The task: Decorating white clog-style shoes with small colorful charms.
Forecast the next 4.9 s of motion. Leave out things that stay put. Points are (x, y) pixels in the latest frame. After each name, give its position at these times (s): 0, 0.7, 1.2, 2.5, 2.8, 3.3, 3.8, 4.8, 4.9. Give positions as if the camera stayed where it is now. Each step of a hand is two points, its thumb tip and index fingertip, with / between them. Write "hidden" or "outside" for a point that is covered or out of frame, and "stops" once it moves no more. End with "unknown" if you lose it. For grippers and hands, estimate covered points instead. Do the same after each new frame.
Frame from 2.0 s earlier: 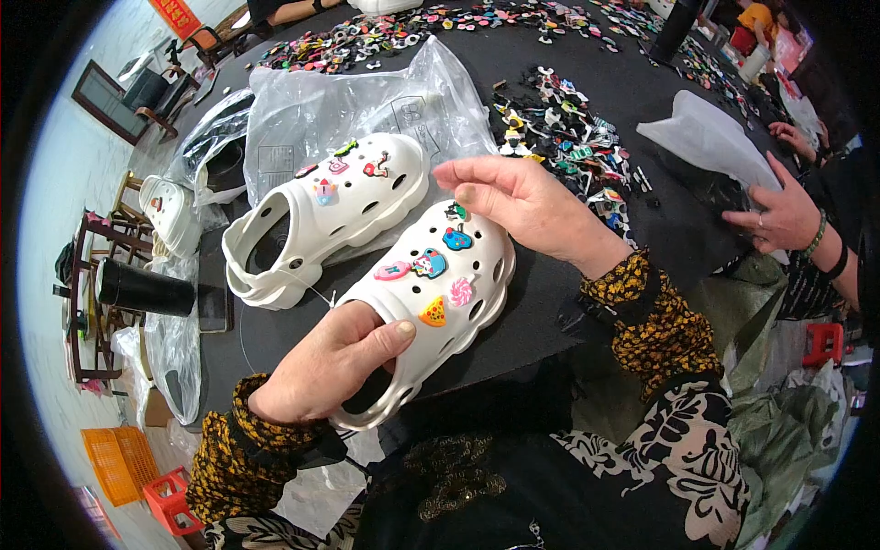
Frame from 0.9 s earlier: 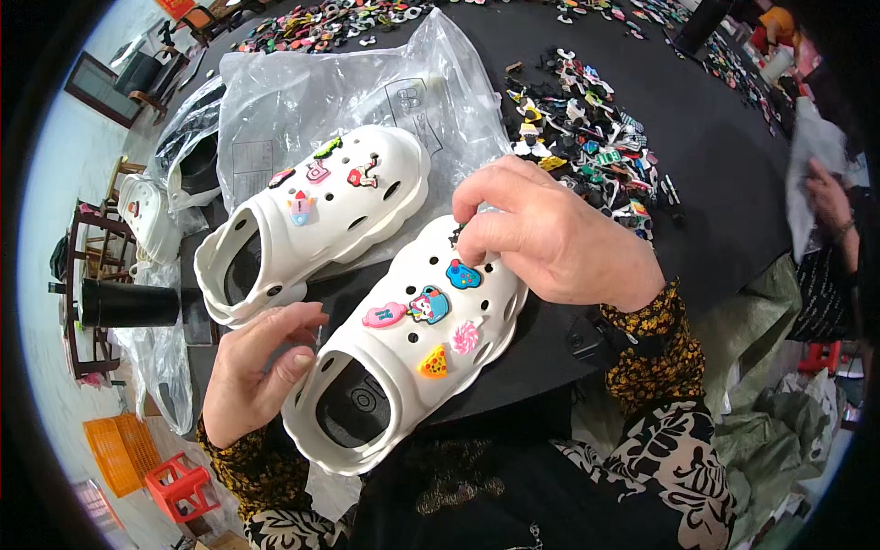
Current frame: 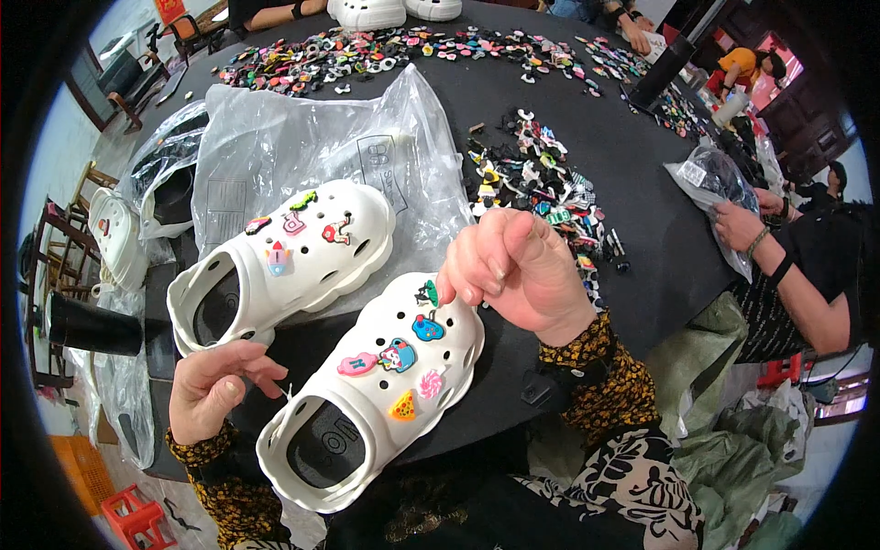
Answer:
blue planet charm: hidden hidden hidden hidden hidden (522, 185) (451, 256) (461, 241) (462, 238)
left hand: (235, 384)/(259, 343) (238, 380)/(261, 344) (244, 380)/(266, 347) (235, 380)/(261, 346) (236, 378)/(262, 345) (236, 380)/(262, 347) (238, 378)/(264, 342) (259, 480)/(249, 410) (258, 485)/(247, 412)
right hand: (534, 219)/(499, 280) (586, 236)/(543, 297) (567, 212)/(531, 285) (548, 199)/(552, 195) (551, 190)/(559, 189) (530, 177)/(519, 179) (470, 254)/(451, 243) (483, 233)/(465, 227) (487, 231)/(469, 225)

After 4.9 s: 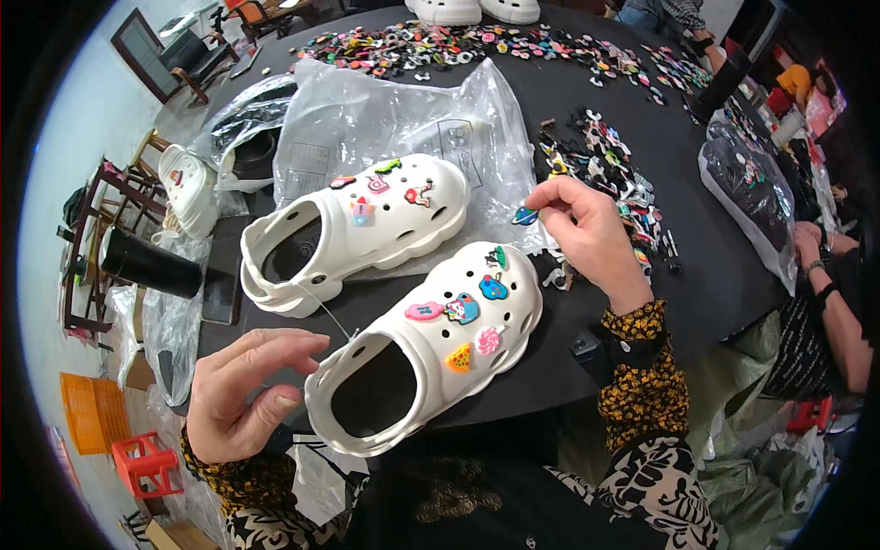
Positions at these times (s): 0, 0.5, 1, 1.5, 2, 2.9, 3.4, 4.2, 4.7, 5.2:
white clog with red charm: (356, 228) (356, 228) (356, 228) (356, 228) (356, 228) (370, 221) (361, 218) (438, 154) (484, 143) (459, 166)
blue planet charm: (525, 216) (539, 195) (566, 177) (561, 179) (550, 180) (567, 178) (557, 184) (578, 154) (578, 144) (554, 166)
left hand: (305, 403)/(309, 338) (224, 306)/(262, 248) outside unknown
right hand: (548, 212)/(532, 205) (557, 192)/(544, 185) (584, 174)/(575, 168) (576, 176)/(568, 171) (565, 176)/(556, 171) (577, 176)/(570, 170) (571, 179)/(562, 174) (588, 158)/(584, 148) (582, 163)/(590, 151) (567, 173)/(564, 155)

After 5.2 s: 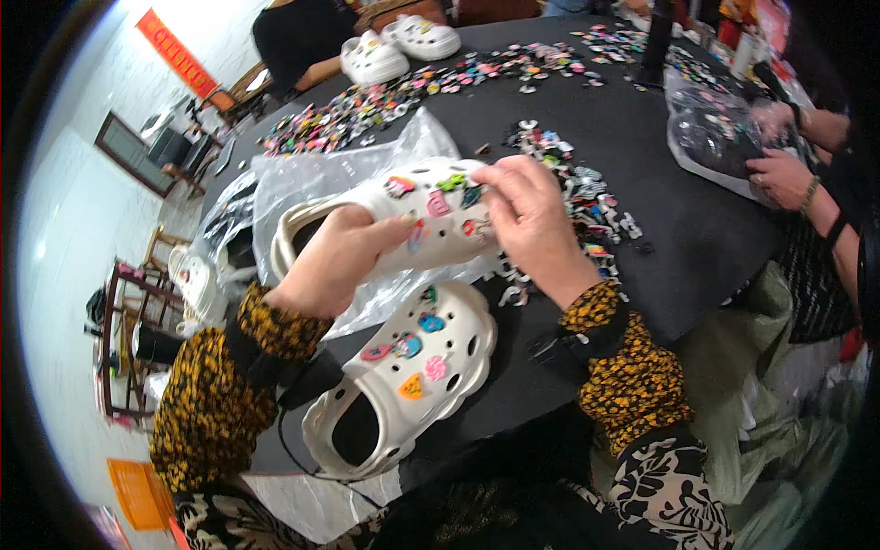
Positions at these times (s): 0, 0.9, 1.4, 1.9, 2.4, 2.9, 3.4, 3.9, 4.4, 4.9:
white clog with red charm: (392, 221) (394, 235) (380, 237) stops
blue planet charm: (472, 195) (443, 185) stops
left hand: (398, 223)/(407, 229) (371, 181)/(363, 226) outside/(367, 48) (306, 178)/(284, 160) (349, 385)/(340, 380) (413, 437)/(383, 420) (413, 447)/(386, 431) stops
right hand: (492, 196)/(482, 180) (502, 187)/(495, 173) (306, 427)/(300, 346) (291, 455)/(300, 399) (418, 266)/(413, 265) (393, 292)/(422, 284) (399, 297)/(430, 296) (403, 299)/(436, 303) (404, 297)/(431, 300) (400, 305)/(431, 306)

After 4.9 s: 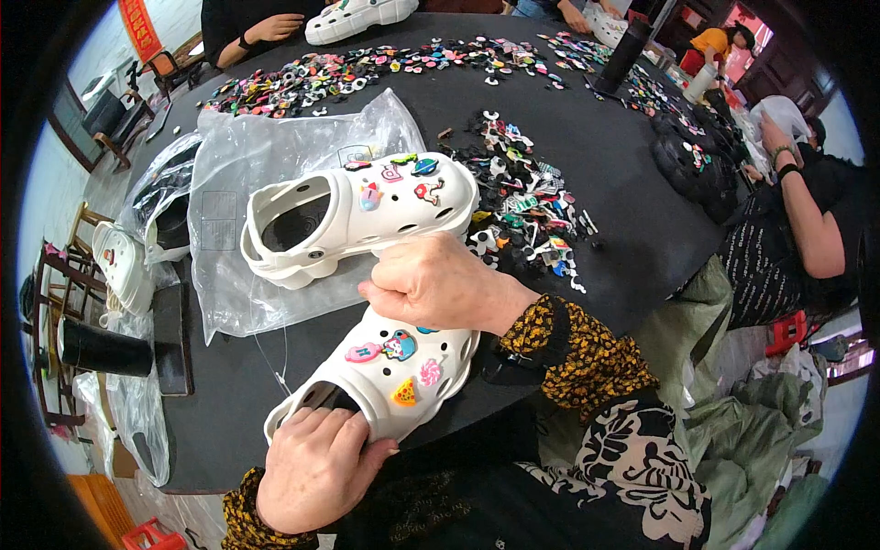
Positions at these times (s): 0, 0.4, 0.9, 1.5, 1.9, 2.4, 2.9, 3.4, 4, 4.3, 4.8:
white clog with pizza charm: (378, 371) (380, 370) (381, 375) (375, 375) (373, 381) (378, 408) (306, 401) (313, 368) (321, 350) (321, 345) (325, 335)
green and black charm: hidden hidden hidden (425, 288) (422, 294) (417, 302) (410, 315) hidden hidden hidden hidden
pink swirl lollipop charm: (430, 371) (430, 371) (430, 371) (423, 379) (425, 383) (434, 391) (388, 399) (360, 377) (361, 370) (360, 363) (358, 342)
left hand: (391, 450)/(360, 441) (390, 448)/(359, 438) (389, 442)/(358, 435) (386, 441)/(359, 434) (387, 428)/(363, 403) (370, 353)/(417, 333) (350, 392)/(358, 318) (315, 323)/(337, 290) (309, 303)/(330, 289) (318, 299)/(332, 286) (308, 287)/(327, 281)
right hand: (368, 294)/(399, 295) (369, 291)/(394, 289) (372, 290)/(399, 292) (392, 250)/(409, 273) (387, 269)/(413, 267) (385, 267)/(402, 277) (378, 243)/(406, 262) (333, 280)/(355, 272) (339, 279)/(361, 281) (348, 274)/(366, 275) (346, 282)/(361, 283)

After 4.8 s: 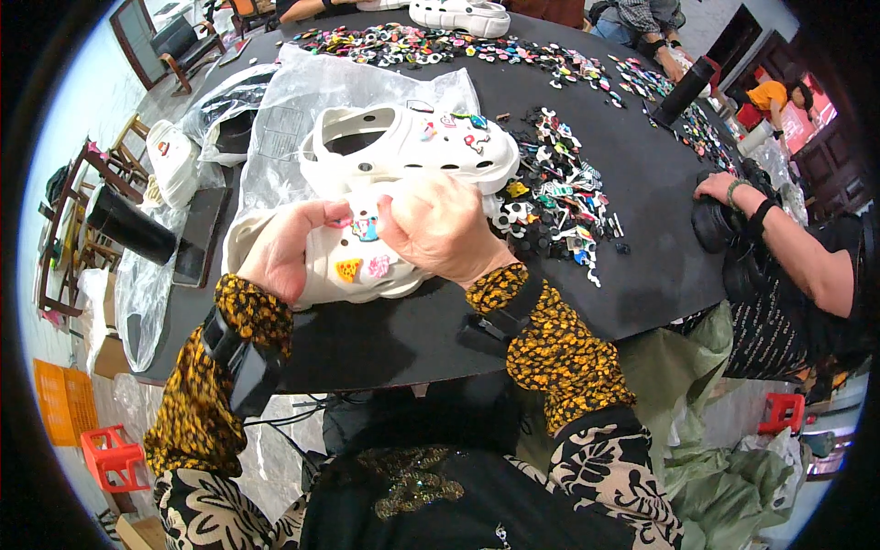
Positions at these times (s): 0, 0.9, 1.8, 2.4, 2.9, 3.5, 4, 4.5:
white clog with pizza charm: (351, 247) (340, 250) (337, 250) (332, 252) (332, 232) (337, 231) stops
left hand: (347, 205)/(365, 209) (334, 188)/(361, 201) (335, 231)/(352, 226) (333, 234)/(354, 229) (314, 240)/(333, 221) (305, 231)/(322, 216) stops
right hand: (384, 205)/(397, 208) (507, 147)/(514, 156) (453, 139)/(454, 146) (359, 225)/(371, 217) (340, 265)/(360, 252) (323, 241)/(346, 233) (327, 252)/(353, 249) (327, 255)/(352, 252)

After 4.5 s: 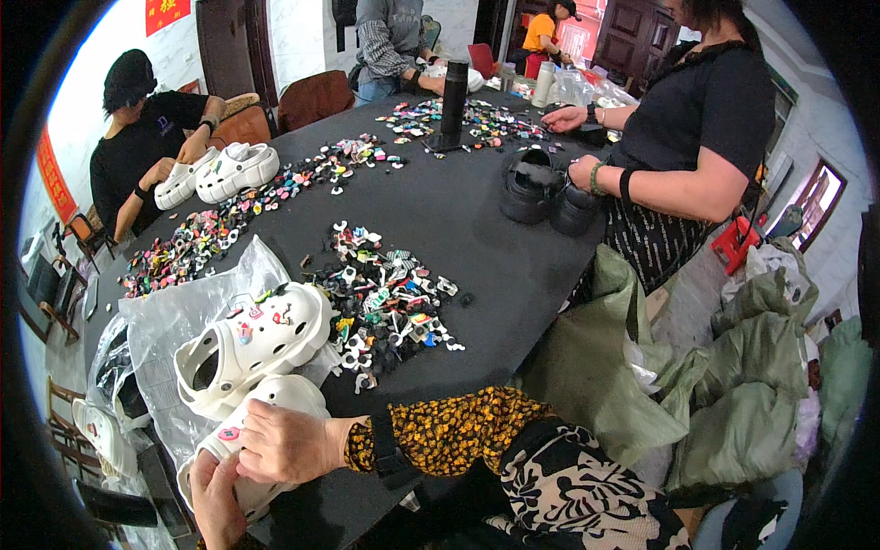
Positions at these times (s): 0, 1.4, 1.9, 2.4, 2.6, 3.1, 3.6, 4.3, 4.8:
white clog with pizza charm: (247, 443) (250, 459) stops
left hand: (229, 457)/(234, 436) (249, 448)/(256, 433) (245, 446)/(253, 437) (242, 449)/(248, 436) (240, 443)/(247, 432) (242, 443)/(250, 429) (237, 441)/(246, 435) (236, 436)/(241, 423) (232, 435)/(240, 422)
right hand: (248, 469)/(262, 457) (264, 462)/(280, 455) (268, 468)/(272, 463) (263, 470)/(268, 461) (264, 468)/(269, 461) (266, 464)/(267, 459) (262, 467)/(272, 458) (261, 462)/(265, 452) (269, 467)/(273, 461)

